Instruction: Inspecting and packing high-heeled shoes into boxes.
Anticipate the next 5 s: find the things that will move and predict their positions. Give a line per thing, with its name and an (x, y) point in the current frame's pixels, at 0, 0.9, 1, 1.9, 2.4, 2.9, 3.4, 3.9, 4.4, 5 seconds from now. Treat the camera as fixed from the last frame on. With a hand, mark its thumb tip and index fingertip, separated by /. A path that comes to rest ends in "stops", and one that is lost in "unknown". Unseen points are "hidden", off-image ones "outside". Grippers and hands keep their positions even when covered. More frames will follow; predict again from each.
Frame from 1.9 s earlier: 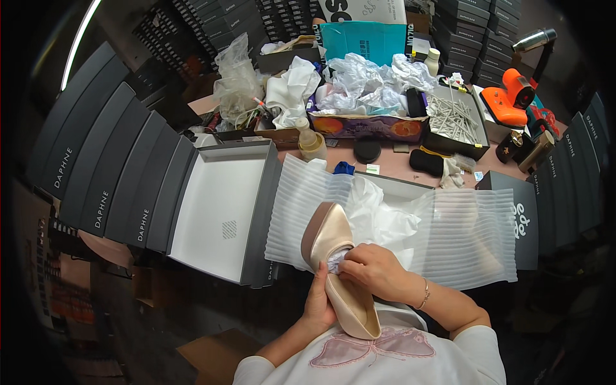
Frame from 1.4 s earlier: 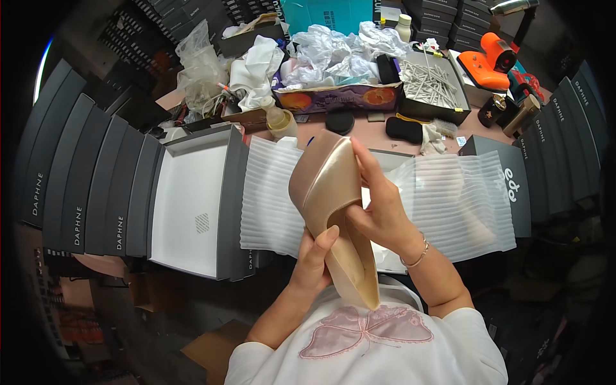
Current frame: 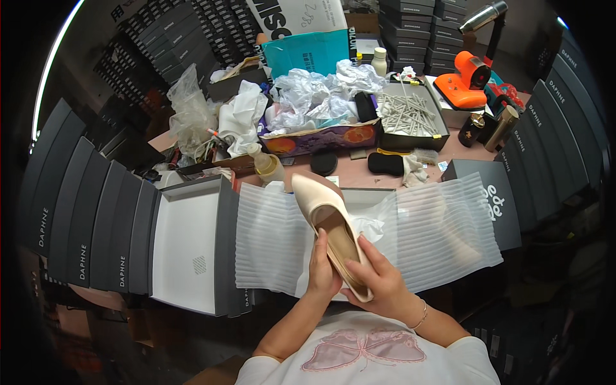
beige satin high-heeled shoe: (333, 234) (357, 248) (351, 256) (448, 218) (427, 224) (393, 259) hidden hidden hidden hidden
white fabric dust bag: (367, 226) (367, 226) (367, 226) (367, 226) (326, 141) (313, 193) (314, 205) (334, 209) (345, 203) (380, 197)
left hand: (318, 232)/(332, 224) (304, 222)/(318, 213) (302, 232)/(314, 213) (310, 171)/(325, 149) (296, 81)/(297, 81) (359, 157)/(352, 152) (358, 266)/(367, 259) (395, 301)/(402, 292) (318, 244)/(309, 216) (383, 258)/(374, 237)
right hand: (351, 295)/(352, 264) (414, 267)/(381, 265) (406, 288)/(375, 270) (472, 268)/(444, 236) (465, 257)/(425, 235) (451, 304)/(411, 281) (360, 245)/(344, 225) (352, 238)/(343, 215) (342, 248)/(336, 226) (431, 241)/(420, 206)

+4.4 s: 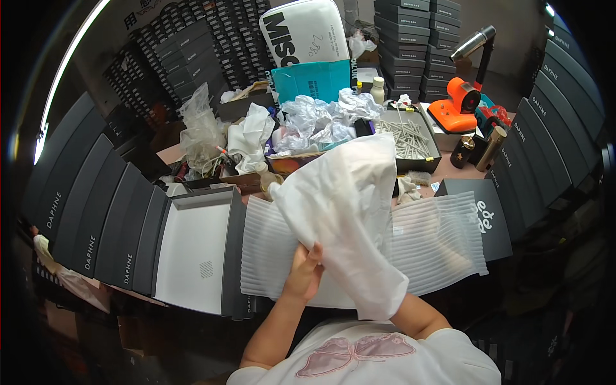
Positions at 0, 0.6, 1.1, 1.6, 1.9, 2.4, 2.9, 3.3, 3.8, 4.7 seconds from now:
beige satin high-heeled shoe: hidden hidden hidden hidden hidden (462, 267) (486, 229) (504, 189) (385, 226) (405, 243)
white fabric dust bag: (345, 217) (376, 213) (350, 245) (336, 262) (339, 242) hidden hidden hidden hidden hidden
white fabric dust bag: hidden hidden hidden (278, 248) (278, 248) (278, 248) (278, 248) (278, 248) (278, 248) (347, 233)
ribbed white foam sheet: (404, 245) (404, 245) (404, 245) (281, 254) (354, 245) (401, 244) (413, 242) (368, 246) (340, 292) (340, 292)
left hand: (321, 249)/(312, 227) (379, 267)/(370, 248) (338, 283)/(332, 255) (304, 299)/(304, 292) (330, 267)/(342, 270) (364, 277)/(356, 251) (390, 261)/(394, 234) (399, 278)/(393, 263) (276, 209)/(265, 197) (324, 266)/(315, 251)
right hand: (342, 256)/(336, 238) (422, 247)/(412, 219) (354, 271)/(357, 251) (349, 282)/(353, 264) (348, 290)/(346, 276) (388, 277)/(394, 259) (447, 267)/(449, 256) (502, 234)/(501, 229) (416, 279)/(390, 256) (444, 281)/(412, 267)

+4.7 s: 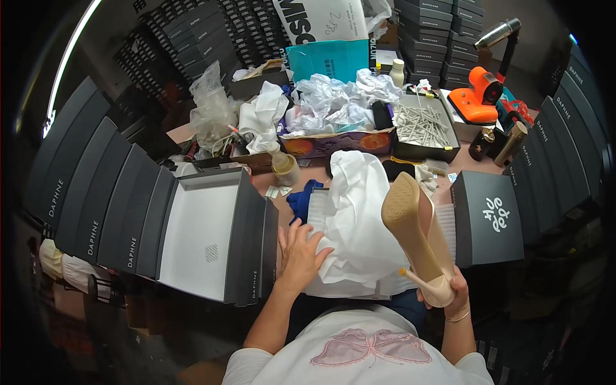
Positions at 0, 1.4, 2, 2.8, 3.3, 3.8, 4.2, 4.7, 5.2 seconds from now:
beige satin high-heeled shoe: (419, 236) (400, 231) hidden hidden hidden hidden hidden hidden hidden
white fabric dust bag: (358, 219) (356, 202) (368, 198) (357, 204) (398, 195) (365, 230) (367, 225) (360, 232) (377, 174)
ribbed white foam sheet: (356, 287) (356, 287) (356, 287) (356, 287) (356, 287) (356, 287) (356, 287) (356, 287) (351, 245)
left hand: (333, 254)/(324, 238) (364, 204)/(365, 194) (413, 274)/(420, 264) (312, 231)/(295, 176) (360, 180)/(353, 157) (357, 221)/(367, 214) (353, 214)/(363, 209) (335, 266)/(334, 250) (349, 271)/(345, 242)
right hand: (455, 280)/(424, 262) (440, 241)/(409, 236) (391, 243)/(382, 219) (425, 277)/(440, 210) (413, 268)/(441, 216) (372, 255)/(390, 228) (372, 243)/(381, 222) (352, 236)/(354, 211) (370, 185)/(355, 162)

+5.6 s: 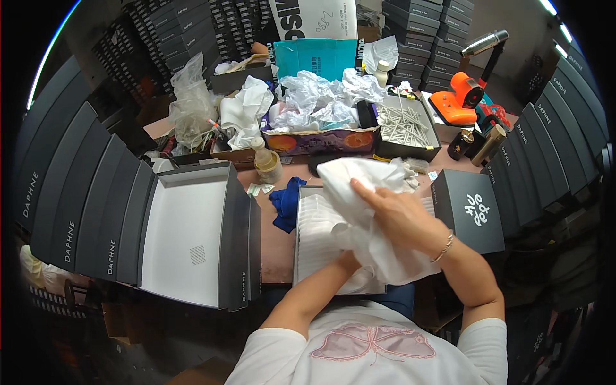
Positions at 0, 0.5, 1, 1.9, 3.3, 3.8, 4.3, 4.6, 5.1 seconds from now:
white fabric dust bag: (371, 217) (352, 230) (337, 233) (321, 208) hidden hidden hidden hidden hidden
ribbed white foam sheet: (322, 241) (404, 231) (404, 231) (343, 229) (341, 280) stops
gray shoebox lid with white logo: (191, 236) (191, 236) (191, 236) (191, 236) (214, 227) (355, 224) (359, 237) (381, 248) (391, 242)
gray shoebox base with white interior: (340, 241) (340, 241) (340, 241) (340, 241) (340, 241) (340, 241) (334, 287) (327, 240) (330, 247)
left hand: (386, 246)/(377, 228) (375, 251)/(368, 237) (348, 271)/(344, 262) (374, 292)/(376, 262) (280, 284)/(270, 272) (300, 233)/(289, 214) (296, 254)/(291, 242) (292, 254)/(295, 243) (298, 246)/(299, 235)
right hand: (383, 211)/(358, 181) (337, 222)/(327, 205) (341, 228)/(330, 209) (334, 250)/(331, 238) (298, 245)/(302, 226) (365, 290)/(358, 285) (381, 211)/(382, 192) (421, 233)/(414, 224) (430, 234)/(419, 240)

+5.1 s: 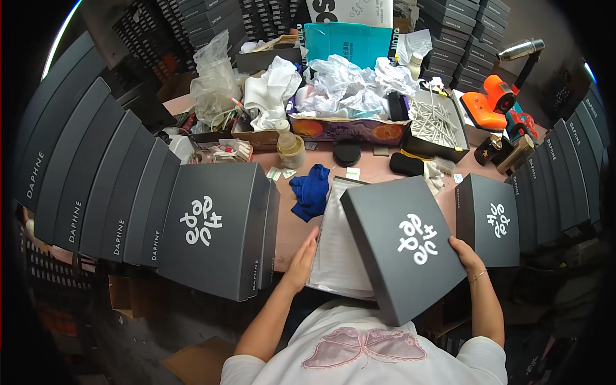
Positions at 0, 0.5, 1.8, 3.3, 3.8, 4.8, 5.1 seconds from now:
ribbed white foam sheet: hidden hidden hidden hidden (369, 224) (306, 224) (302, 219)
gray shoebox lid with white logo: (409, 243) (376, 229) (514, 201) stops
gray shoebox base with white interior: (346, 243) (360, 247) (491, 213) (486, 216) stops
gray shoebox lid with white logo: (204, 224) (204, 224) (204, 224) (381, 226) (304, 175) (233, 225) (233, 225)
gray shoebox base with white interior: hidden hidden hidden (376, 252) (379, 232) stops
left hand: (314, 239)/(316, 227) (312, 225)/(313, 218) (432, 291)/(442, 247) (315, 225)/(329, 228) (246, 238)/(248, 196) (310, 226)/(311, 220) (313, 222)/(308, 215)
right hand: (449, 238)/(437, 242) (417, 249)/(408, 254) (510, 224)/(515, 213) (427, 228)/(409, 232) (412, 222)/(415, 202) (355, 256)/(362, 227) (363, 251)/(367, 215)

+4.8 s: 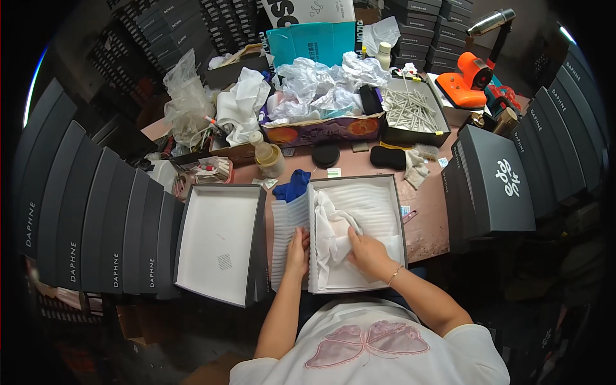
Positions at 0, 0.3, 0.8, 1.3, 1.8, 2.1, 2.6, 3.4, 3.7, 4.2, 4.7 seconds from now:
beige satin high-heeled shoe: hidden hidden hidden (378, 253) (332, 218) (415, 188) (357, 207) (338, 235) (345, 243) (334, 251) (343, 255)
white fabric dust bag: (335, 236) (336, 232) (337, 240) (324, 243) (317, 224) (286, 191) (308, 245) stops
crumpled white paper stuffing: hidden hidden hidden hidden hidden hidden hidden (333, 213) (338, 217) (371, 230) hidden
thin white shoe support stick: hidden hidden hidden hidden hidden hidden (372, 222) (404, 124) hidden hidden hidden
left hand: (299, 231)/(300, 226) (301, 227)/(296, 221) (279, 225)/(298, 214) (259, 218)/(286, 208) (247, 215)/(264, 205) (207, 221)/(219, 203) (332, 227)/(331, 208) (310, 213)/(351, 213) (314, 222)/(346, 217) (304, 233)/(339, 233) (319, 237)/(340, 231)
right hand: (347, 256)/(349, 226) (352, 250)/(352, 215) (334, 250)/(315, 233) (392, 266)/(389, 247) (393, 249)/(392, 238) (436, 218)/(444, 208) (383, 251)/(391, 245) (404, 144)/(410, 137) (345, 230)/(342, 224) (371, 236)/(373, 228) (341, 246)/(345, 243)

